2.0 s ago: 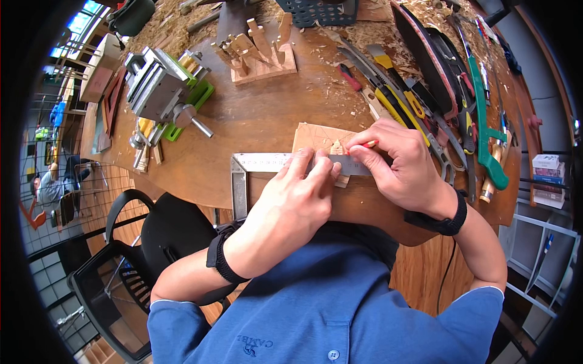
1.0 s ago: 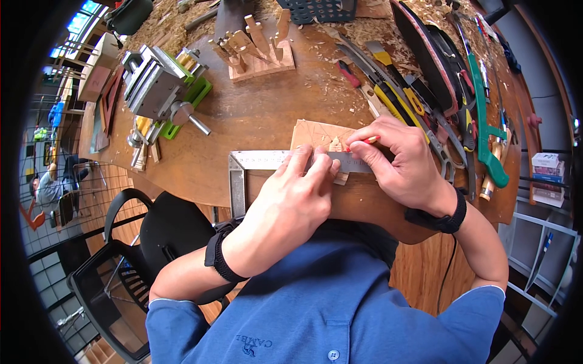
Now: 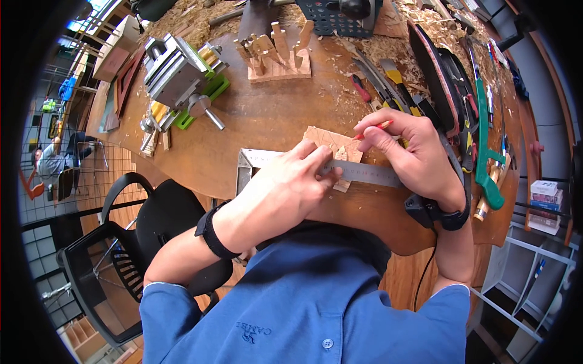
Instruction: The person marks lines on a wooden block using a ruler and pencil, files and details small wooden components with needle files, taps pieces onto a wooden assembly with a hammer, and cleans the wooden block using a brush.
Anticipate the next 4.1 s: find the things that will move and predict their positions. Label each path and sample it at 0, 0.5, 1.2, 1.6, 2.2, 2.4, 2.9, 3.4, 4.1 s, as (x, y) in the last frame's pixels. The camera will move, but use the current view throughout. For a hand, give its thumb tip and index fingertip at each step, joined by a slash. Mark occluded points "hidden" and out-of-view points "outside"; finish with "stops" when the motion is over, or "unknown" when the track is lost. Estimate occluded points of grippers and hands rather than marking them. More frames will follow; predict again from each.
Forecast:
metal try square ruler: (296, 164) (324, 175) (317, 135) (317, 125) (278, 125) stops
short red pencil: (373, 129) (376, 130) (410, 98) (380, 116) (371, 135) (370, 131) (373, 168) (377, 163) (377, 163)
small carved wooden piece: (341, 157) (341, 157) (341, 157) (341, 157) (341, 157) hidden hidden hidden (302, 29)
left hand: (313, 191)/(337, 169) (312, 179)/(324, 170) (295, 144)/(307, 131) (300, 133)/(308, 120) (340, 143)/(349, 126) (342, 178)/(346, 161) (340, 181)/(348, 157) (332, 168)/(342, 144) (298, 36)/(302, 20)
right hand: (370, 132)/(363, 134) (374, 131)/(369, 133) (406, 94)/(407, 75) (377, 116)/(382, 106) (367, 129)/(370, 104) (370, 132)/(372, 112) (373, 157)/(380, 147) (370, 141)/(379, 141) (382, 222)/(427, 199)

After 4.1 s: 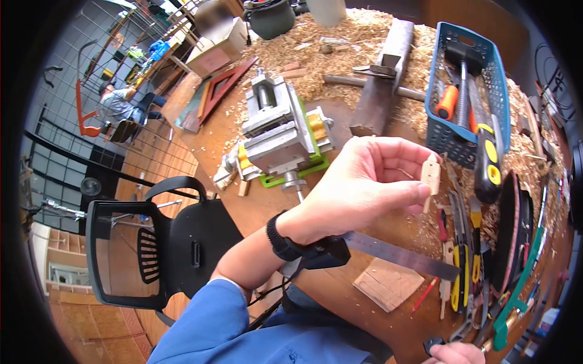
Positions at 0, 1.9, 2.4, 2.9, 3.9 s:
small carved wooden piece: (431, 177) hidden (403, 143) (406, 145) (470, 259)

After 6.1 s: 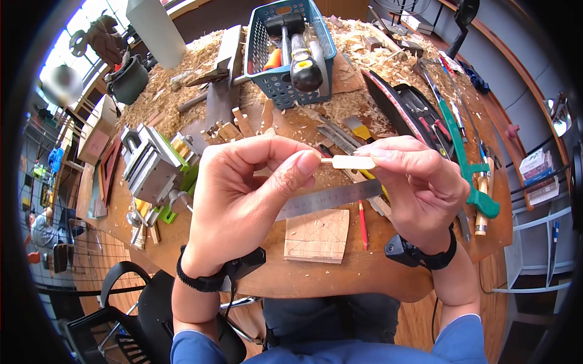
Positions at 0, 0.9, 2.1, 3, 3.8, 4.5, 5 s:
small carved wooden piece: (352, 162) (355, 164) (359, 163) (358, 163) (360, 151) hidden hidden
left hand: (313, 156)/(316, 160) (319, 164)/(318, 157) (319, 175)/(326, 159) (324, 179)/(322, 154) (372, 174)/(374, 166) (264, 230)/(251, 225) (287, 214)/(265, 211)
right hand: (373, 162)/(378, 161) (374, 164)/(378, 162) (381, 159)/(385, 154) (382, 167)/(387, 167) (373, 183)/(378, 179) (330, 161)/(326, 153) (343, 152)/(328, 137)

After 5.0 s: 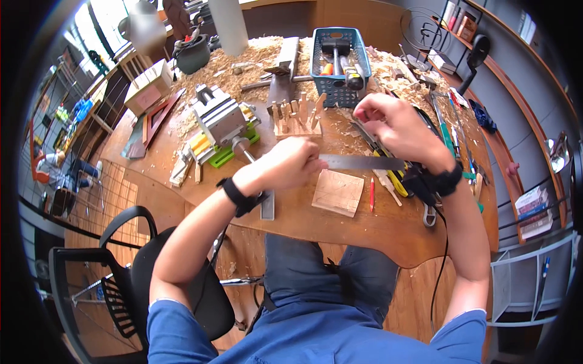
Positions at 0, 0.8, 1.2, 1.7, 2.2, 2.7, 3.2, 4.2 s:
small carved wooden piece: hidden (355, 125) (361, 121) (354, 122) (352, 122) (353, 127) (367, 136) (360, 126)
needle file with red and black handle: (366, 113) (414, 116) (408, 117) (384, 136) (384, 136) (389, 135) (402, 149) (405, 155)
left hand: (324, 166)/(307, 164) (360, 128)/(356, 139) (356, 122)/(352, 129) (348, 120)/(344, 123) (348, 120)/(343, 124) (351, 125)/(345, 130) (364, 137)/(358, 139) (354, 125)/(350, 128)
right hand: (369, 126)/(362, 116) (401, 118)/(411, 109) (399, 117)/(406, 109) (385, 140)/(388, 129) (380, 144)/(386, 134) (393, 146)/(401, 132) (429, 193)/(428, 159) (439, 214)/(431, 167)

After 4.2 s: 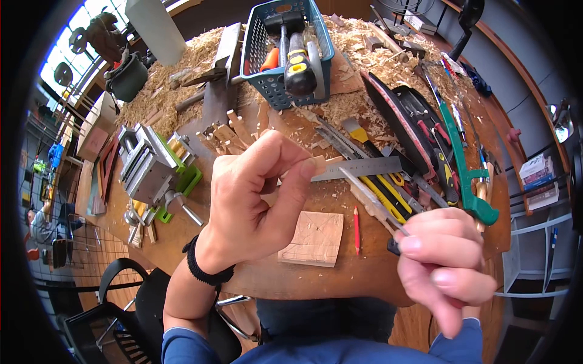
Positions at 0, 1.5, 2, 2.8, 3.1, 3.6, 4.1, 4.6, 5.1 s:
small carved wooden piece: (318, 166) (321, 175) (322, 175) (319, 175) (321, 179) (321, 172) (321, 171) stops
needle file with red and black handle: (401, 229) (375, 229) (376, 230) (375, 228) (372, 224) (379, 220) stops
left hand: (308, 165)/(301, 172) (313, 168)/(309, 182) (315, 167)/(308, 182) (311, 168)/(308, 180) (314, 169)/(309, 180) (310, 164)/(306, 178) (311, 164)/(308, 175) (307, 160)/(305, 170) (308, 160)/(305, 172)
right hand: (439, 342)/(446, 274) (401, 342)/(395, 277) (403, 338)/(393, 277) (403, 334)/(398, 274) (397, 333)/(391, 269) (405, 329)/(398, 261) (404, 328)/(400, 258) (411, 333)/(408, 261) (411, 333)/(406, 261)

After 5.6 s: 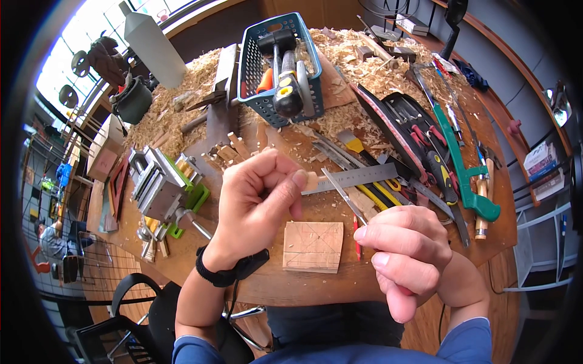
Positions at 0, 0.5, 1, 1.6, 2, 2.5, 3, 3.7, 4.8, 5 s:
small carved wooden piece: (310, 181) (313, 186) (312, 185) (308, 183) (306, 177) (310, 179) (308, 177) (307, 175) (312, 164) (312, 161)
needle file with red and black handle: (364, 223) (364, 221) (363, 219) (362, 217) (365, 212) (350, 214) (353, 219) (350, 199) (353, 199) (359, 203)
left hand: (300, 176)/(299, 185) (301, 175)/(299, 186) (302, 177)/(300, 188) (301, 176)/(297, 188) (294, 172)/(291, 184) (300, 175)/(298, 185) (299, 173)/(297, 184) (297, 171)/(297, 180) (305, 170)/(303, 169) (306, 172)/(303, 165)
right hand: (382, 324)/(379, 261) (393, 325)/(379, 255) (377, 319)/(376, 259) (379, 319)/(375, 252) (371, 302)/(388, 236) (373, 320)/(360, 253) (378, 328)/(363, 260) (370, 305)/(360, 233) (370, 299)/(366, 231) (378, 301)/(374, 233)

